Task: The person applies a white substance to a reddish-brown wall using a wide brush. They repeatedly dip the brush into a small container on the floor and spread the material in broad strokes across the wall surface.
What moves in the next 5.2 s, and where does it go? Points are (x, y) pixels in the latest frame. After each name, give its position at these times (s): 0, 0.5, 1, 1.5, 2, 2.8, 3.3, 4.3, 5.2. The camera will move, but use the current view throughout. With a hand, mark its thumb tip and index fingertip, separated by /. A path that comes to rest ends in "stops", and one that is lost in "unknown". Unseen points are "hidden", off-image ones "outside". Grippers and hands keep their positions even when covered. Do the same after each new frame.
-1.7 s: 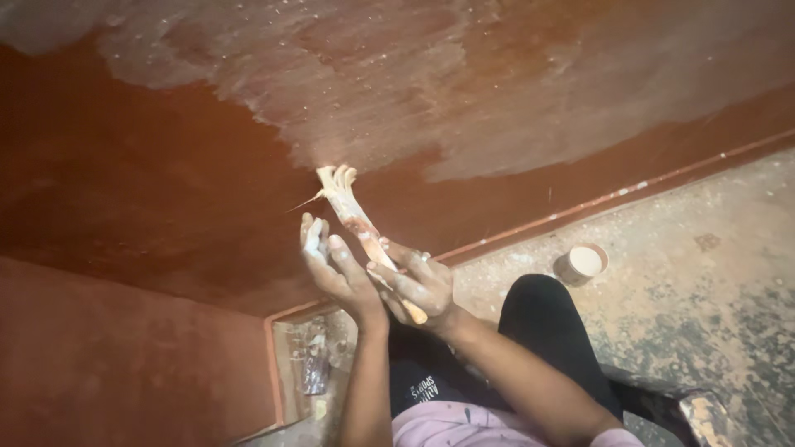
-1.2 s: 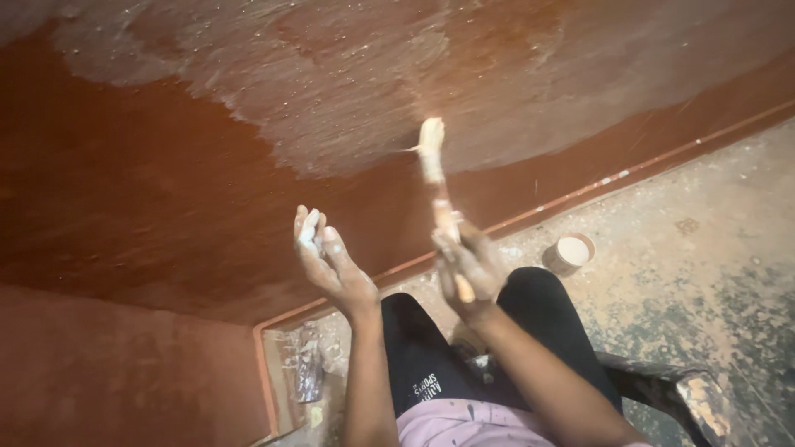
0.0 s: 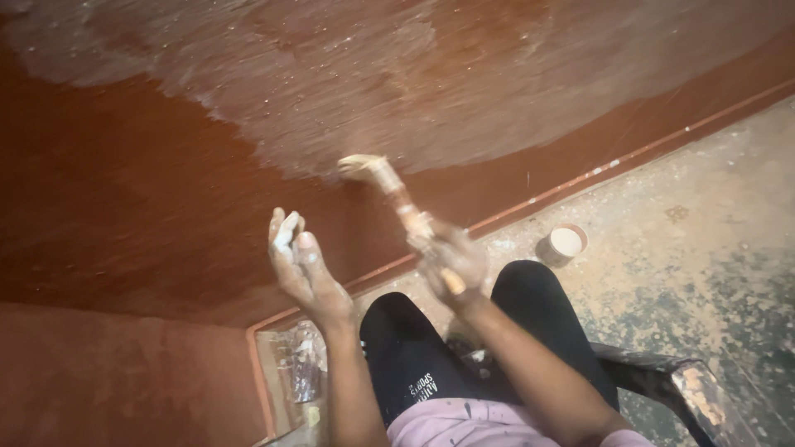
wide paintbrush with wooden handle: (402, 206) (385, 204) (441, 199) (353, 219) (308, 263) (351, 265) (443, 228) (379, 263) (426, 224)
left hand: (303, 238)/(296, 217) (312, 236)/(299, 212) (265, 249)/(262, 225) (235, 276)/(231, 250) (229, 282)/(224, 254) (285, 262)/(281, 243) (309, 257)/(304, 235) (331, 256)/(323, 237) (333, 275)/(327, 256)
right hand: (425, 251)/(417, 235) (403, 255)/(399, 239) (443, 247)/(440, 234) (371, 258)/(366, 254) (338, 305)/(328, 295) (379, 305)/(371, 296) (443, 267)/(442, 257) (403, 305)/(395, 289) (435, 266)/(434, 251)

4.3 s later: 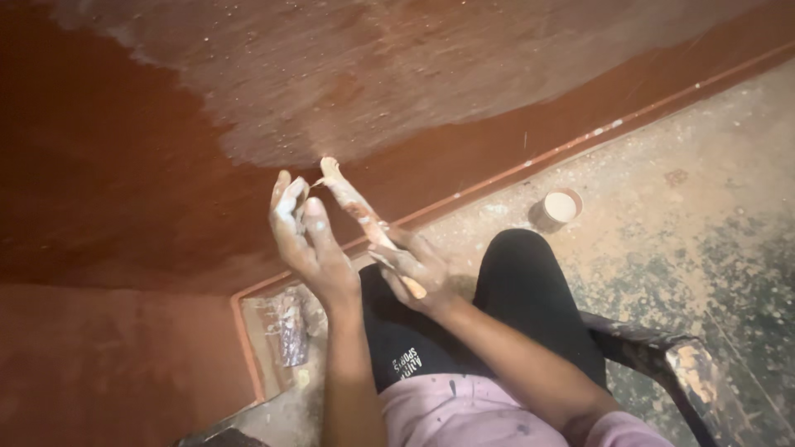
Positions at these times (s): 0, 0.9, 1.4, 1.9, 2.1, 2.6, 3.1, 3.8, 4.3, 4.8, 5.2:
wide paintbrush with wooden handle: (364, 219) (414, 178) (350, 211) (461, 171) (402, 193) (497, 153) (455, 187) (627, 185) (621, 192) (624, 189) (626, 196)
left hand: (311, 207)/(302, 188) (315, 229)/(308, 210) (308, 235)/(295, 218) (358, 221)/(341, 204) (362, 221)/(347, 207) (371, 217)/(355, 201) (390, 230)/(372, 214) (454, 246)/(443, 227) (486, 244)/(476, 218) (585, 242)/(579, 206) (661, 211)/(636, 183)
right hand: (390, 261)/(381, 245) (423, 222)/(422, 206) (377, 251)/(369, 238) (463, 214)/(464, 201) (417, 234)/(410, 220) (493, 190)/(496, 181) (467, 218)/(462, 209) (643, 191)/(641, 183) (630, 191)/(632, 189) (623, 195)/(628, 187) (625, 203)/(628, 193)

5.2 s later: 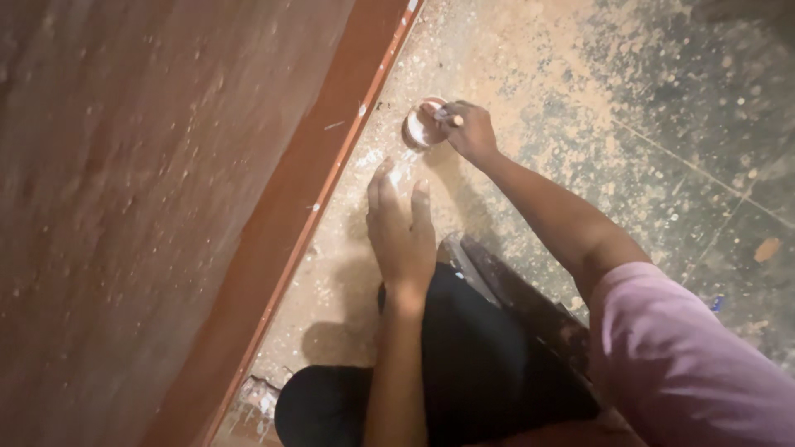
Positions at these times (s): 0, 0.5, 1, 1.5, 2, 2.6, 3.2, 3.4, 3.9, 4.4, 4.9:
wide paintbrush with wooden handle: (439, 118) (452, 119) (448, 129) (453, 144) (485, 134) (525, 73) outside (240, 120) outside outside outside
left hand: (420, 188)/(387, 164) (402, 222)/(392, 201) (362, 261)/(348, 241) (345, 274)/(329, 255) (328, 286)/(314, 267) (307, 305)/(290, 286) outside/(81, 446) outside outside outside outside
right hand: (442, 125)/(438, 113) (458, 127)/(453, 117) (455, 140)/(451, 132) (463, 153)/(458, 145) (503, 127)/(504, 122) (582, 81)/(575, 71) (536, 57)/(526, 38) (334, 183)/(310, 153) outside outside outside

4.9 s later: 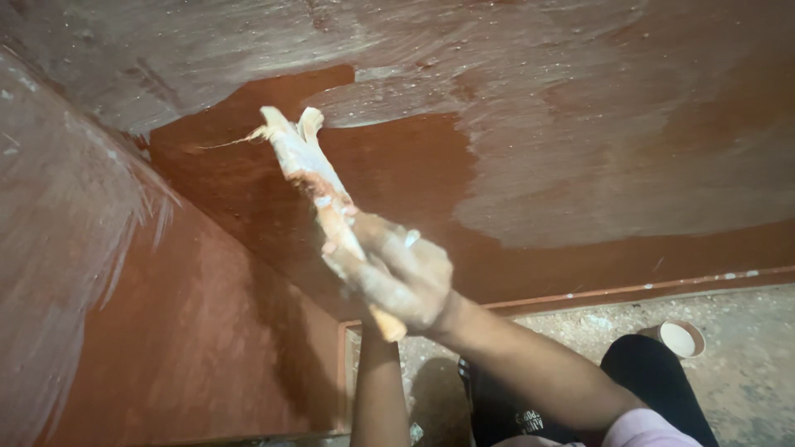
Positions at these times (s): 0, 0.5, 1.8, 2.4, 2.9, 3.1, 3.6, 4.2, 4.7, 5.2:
wide paintbrush with wooden handle: (323, 199) (333, 180) (487, 195) (532, 185) (507, 233) (539, 207) (514, 250) (521, 217) (563, 171) (495, 252)
left hand: (370, 219)/(336, 203) (338, 216)/(311, 199) (393, 245)/(376, 225) (427, 230)/(410, 207) (441, 226)/(425, 205) (456, 228)/(438, 206) (459, 234)/(444, 213) (436, 242)/(414, 223) (436, 246)/(418, 226) (438, 246)/(420, 230)
right hand: (342, 271)/(341, 247) (314, 237)/(324, 234) (504, 246)/(503, 247) (556, 236)/(552, 230) (537, 277)/(526, 270) (555, 245)/(556, 240) (538, 303)/(531, 291) (542, 279)/(537, 271) (577, 226)/(574, 224) (521, 292)/(516, 287)

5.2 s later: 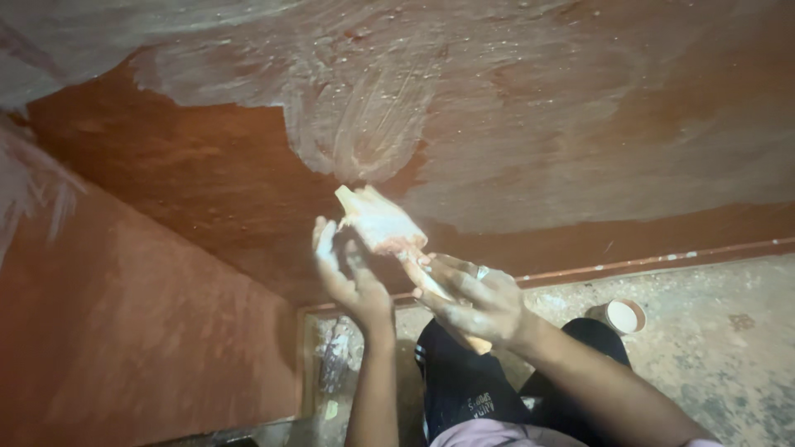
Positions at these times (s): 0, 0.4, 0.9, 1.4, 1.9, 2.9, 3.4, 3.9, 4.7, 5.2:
wide paintbrush with wooden handle: (402, 251) (486, 221) (425, 252) (404, 274) (481, 265) (357, 275) (331, 209) (291, 182) (308, 187) (373, 242)
left hand: (350, 242)/(331, 224) (362, 250)/(344, 231) (349, 260)/(329, 243) (356, 276)/(341, 258) (356, 286)/(342, 265) (308, 287)/(293, 266) (291, 289)/(280, 261) (283, 291)/(276, 264) (290, 291)/(280, 269) (294, 304)/(290, 272)
right hand: (429, 293)/(421, 289) (481, 277)/(479, 269) (444, 306)/(447, 290) (423, 325)/(411, 315) (477, 315)/(479, 312) (385, 307)/(372, 300) (360, 257)/(342, 258) (332, 216)/(317, 219) (356, 239)/(343, 239) (396, 274)/(384, 273)

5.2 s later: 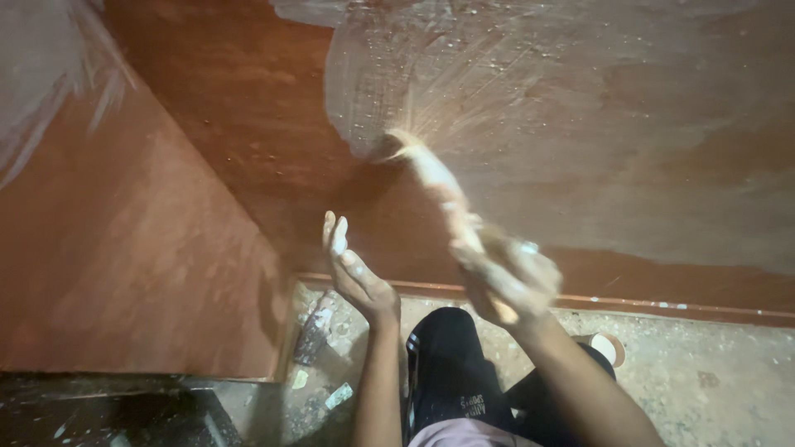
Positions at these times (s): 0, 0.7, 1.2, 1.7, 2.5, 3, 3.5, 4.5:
wide paintbrush with wooden handle: (452, 209) (458, 235) (405, 239) (499, 253) (498, 261) (495, 254) (424, 259) (522, 285)
left hand: (343, 252)/(342, 219) (354, 251)/(350, 222) (340, 248)/(332, 218) (353, 247)/(343, 219) (364, 245)/(354, 218) (370, 249)/(356, 221) (383, 257)/(367, 228) (398, 268)/(387, 238)
right hand: (465, 248)/(459, 242) (462, 274)/(463, 271) (408, 287)/(412, 274) (492, 300)/(497, 294) (492, 316)/(498, 304) (486, 299)/(491, 289) (432, 305)/(437, 293) (521, 313)/(528, 309)

